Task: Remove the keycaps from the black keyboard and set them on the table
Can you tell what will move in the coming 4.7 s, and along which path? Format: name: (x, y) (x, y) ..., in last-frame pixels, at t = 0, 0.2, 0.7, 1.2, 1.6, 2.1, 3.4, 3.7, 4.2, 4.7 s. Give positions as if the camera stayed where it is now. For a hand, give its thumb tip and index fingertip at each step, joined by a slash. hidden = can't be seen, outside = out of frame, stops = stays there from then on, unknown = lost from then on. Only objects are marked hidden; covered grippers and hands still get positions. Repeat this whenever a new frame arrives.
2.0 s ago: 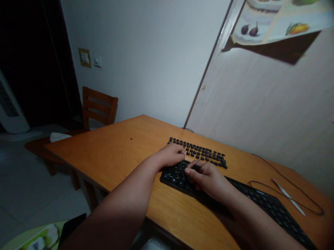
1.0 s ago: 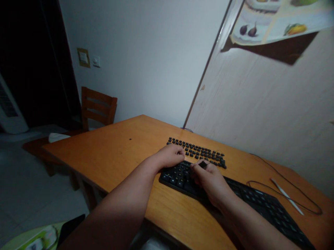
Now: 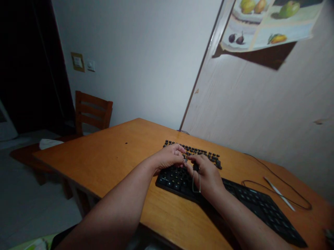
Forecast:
wire keycap puller with black handle: (196, 167) (195, 167) (186, 157) (182, 156) (182, 157) (200, 151) (195, 173) (200, 168) (205, 167) (199, 173)
black keycap: (185, 160) (184, 160) (180, 158) (176, 157) (175, 158) (175, 157) hidden hidden hidden hidden
left hand: (183, 163)/(186, 154) (185, 161)/(186, 152) (167, 142)/(168, 140) (167, 142)/(169, 142) (168, 142)/(169, 142) (172, 145)/(173, 146) (180, 158)/(182, 158) (180, 163)/(183, 163) (190, 165)/(191, 164) (187, 163)/(189, 156)
right hand: (188, 164)/(187, 159) (188, 165)/(187, 161) (182, 159)/(182, 158) (178, 158)/(178, 157) (178, 158)/(179, 157) (190, 152)/(190, 155) (185, 174)/(187, 183) (188, 169)/(191, 179) (195, 164)/(191, 169) (190, 169)/(188, 163)

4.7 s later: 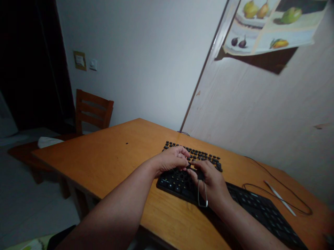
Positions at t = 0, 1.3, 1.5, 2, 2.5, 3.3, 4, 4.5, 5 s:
wire keycap puller with black handle: (200, 175) (188, 160) (193, 157) (210, 174) (201, 178) (210, 174) (212, 174) (201, 177) (198, 162)
black keycap: (188, 167) (179, 159) (185, 159) (185, 159) (185, 159) hidden hidden hidden hidden
left hand: (189, 165)/(190, 158) (174, 147)/(175, 144) (174, 146)/(175, 144) (179, 156)/(182, 154) (180, 158)/(183, 156) (184, 166)/(187, 165) (191, 168)/(193, 165) (191, 168)/(194, 158) (176, 149)/(177, 145)
right hand: (192, 171)/(190, 165) (184, 163)/(184, 162) (186, 158)/(185, 156) (196, 175)/(201, 180) (191, 183)/(193, 185) (194, 175)/(199, 182) (199, 168)/(194, 168) (194, 172)/(191, 168) (193, 164)/(191, 162)

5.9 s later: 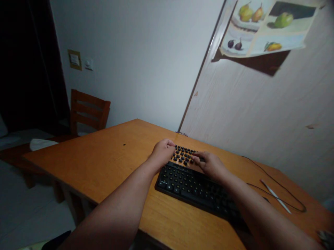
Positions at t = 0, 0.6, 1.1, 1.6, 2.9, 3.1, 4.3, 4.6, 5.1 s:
wire keycap puller with black handle: (202, 159) (213, 171) (206, 180) (201, 178) (202, 180) (203, 178) (210, 174) (209, 171) (195, 165)
black keycap: hidden hidden hidden hidden hidden hidden (200, 166) (200, 165) (190, 165)
left hand: (173, 151)/(175, 147) (168, 145)/(169, 142) (185, 135)/(183, 134) (185, 147)/(184, 146) (191, 166)/(194, 166) (192, 166)/(194, 166) (201, 168)/(200, 159) (198, 161)/(195, 154) (185, 148)/(184, 148)
right hand: (194, 159)/(192, 157) (205, 171)/(203, 179) (199, 185)/(198, 191) (193, 184)/(195, 190) (195, 181)/(193, 187) (196, 182)/(195, 187) (203, 170)/(201, 164) (203, 168)/(201, 164) (193, 167)/(191, 164)

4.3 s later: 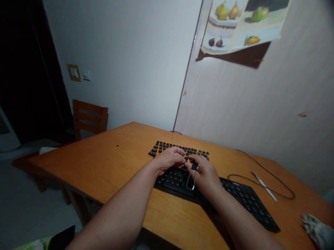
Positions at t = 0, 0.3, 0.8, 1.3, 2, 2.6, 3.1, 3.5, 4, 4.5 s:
wire keycap puller with black handle: (194, 167) (194, 165) (185, 160) (183, 161) (200, 170) (191, 175) (190, 175) (194, 172) (203, 164) (201, 168)
left hand: (185, 162)/(185, 154) (182, 156)/(181, 150) (171, 145)/(171, 145) (172, 145)/(172, 146) (178, 152)/(179, 153) (179, 154)/(180, 155) (179, 156)/(181, 157) (181, 161)/(183, 162) (187, 162)/(189, 162) (186, 164)/(187, 158)
right hand: (187, 164)/(186, 159) (189, 163)/(187, 159) (182, 163)/(181, 160) (181, 162)/(180, 160) (189, 173)/(191, 175) (184, 180)/(184, 185) (181, 178)/(184, 184) (184, 174)/(187, 180) (193, 162)/(194, 169) (193, 164)/(189, 160)

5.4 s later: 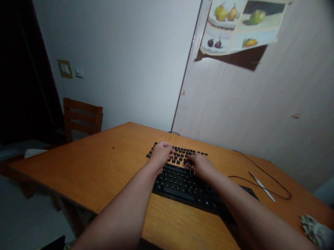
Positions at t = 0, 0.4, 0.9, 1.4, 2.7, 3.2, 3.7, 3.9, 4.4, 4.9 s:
wire keycap puller with black handle: (191, 163) (188, 163) (190, 161) (208, 170) (200, 179) (210, 171) (204, 177) (200, 177) (196, 165) (193, 164)
black keycap: hidden hidden hidden hidden hidden (192, 173) (191, 170) (190, 170) (189, 165) (187, 164)
left hand: (172, 150)/(173, 148) (173, 150)/(173, 148) (174, 150)/(174, 149) (177, 154)/(178, 153) (185, 166)/(187, 165) (190, 172)/(193, 171) (191, 172)/(192, 163) (191, 172)/(192, 161) (178, 152)/(177, 150) (177, 153)/(177, 149)
right hand: (188, 164)/(187, 163) (186, 164)/(185, 164) (185, 162)/(186, 161) (196, 171)/(197, 173) (189, 182)/(192, 184) (197, 170)/(200, 176) (196, 172)/(191, 166) (194, 176)/(190, 170) (192, 166)/(191, 165) (190, 166)/(189, 164)

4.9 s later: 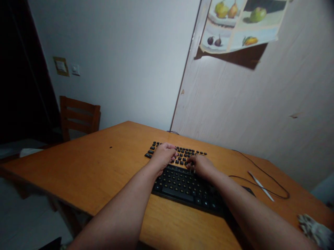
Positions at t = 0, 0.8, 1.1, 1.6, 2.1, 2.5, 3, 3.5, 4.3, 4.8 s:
wire keycap puller with black handle: (192, 164) (194, 164) (192, 163) (195, 160) (212, 170) (206, 181) (199, 180) (204, 176) (213, 169) (204, 174)
left hand: (176, 153)/(176, 149) (177, 155)/(178, 152) (177, 155)/(178, 153) (177, 155)/(178, 153) (178, 157)/(180, 155) (181, 160)/(182, 158) (183, 164)/(185, 162) (187, 172)/(190, 172) (190, 172)/(192, 169) (189, 167)/(189, 160)
right hand: (189, 166)/(188, 164) (194, 168)/(189, 165) (191, 166)/(188, 165) (190, 161)/(189, 160) (201, 172)/(202, 175) (196, 187)/(196, 191) (190, 186)/(194, 193) (195, 181)/(199, 184) (202, 166)/(196, 164) (197, 172)/(194, 167)

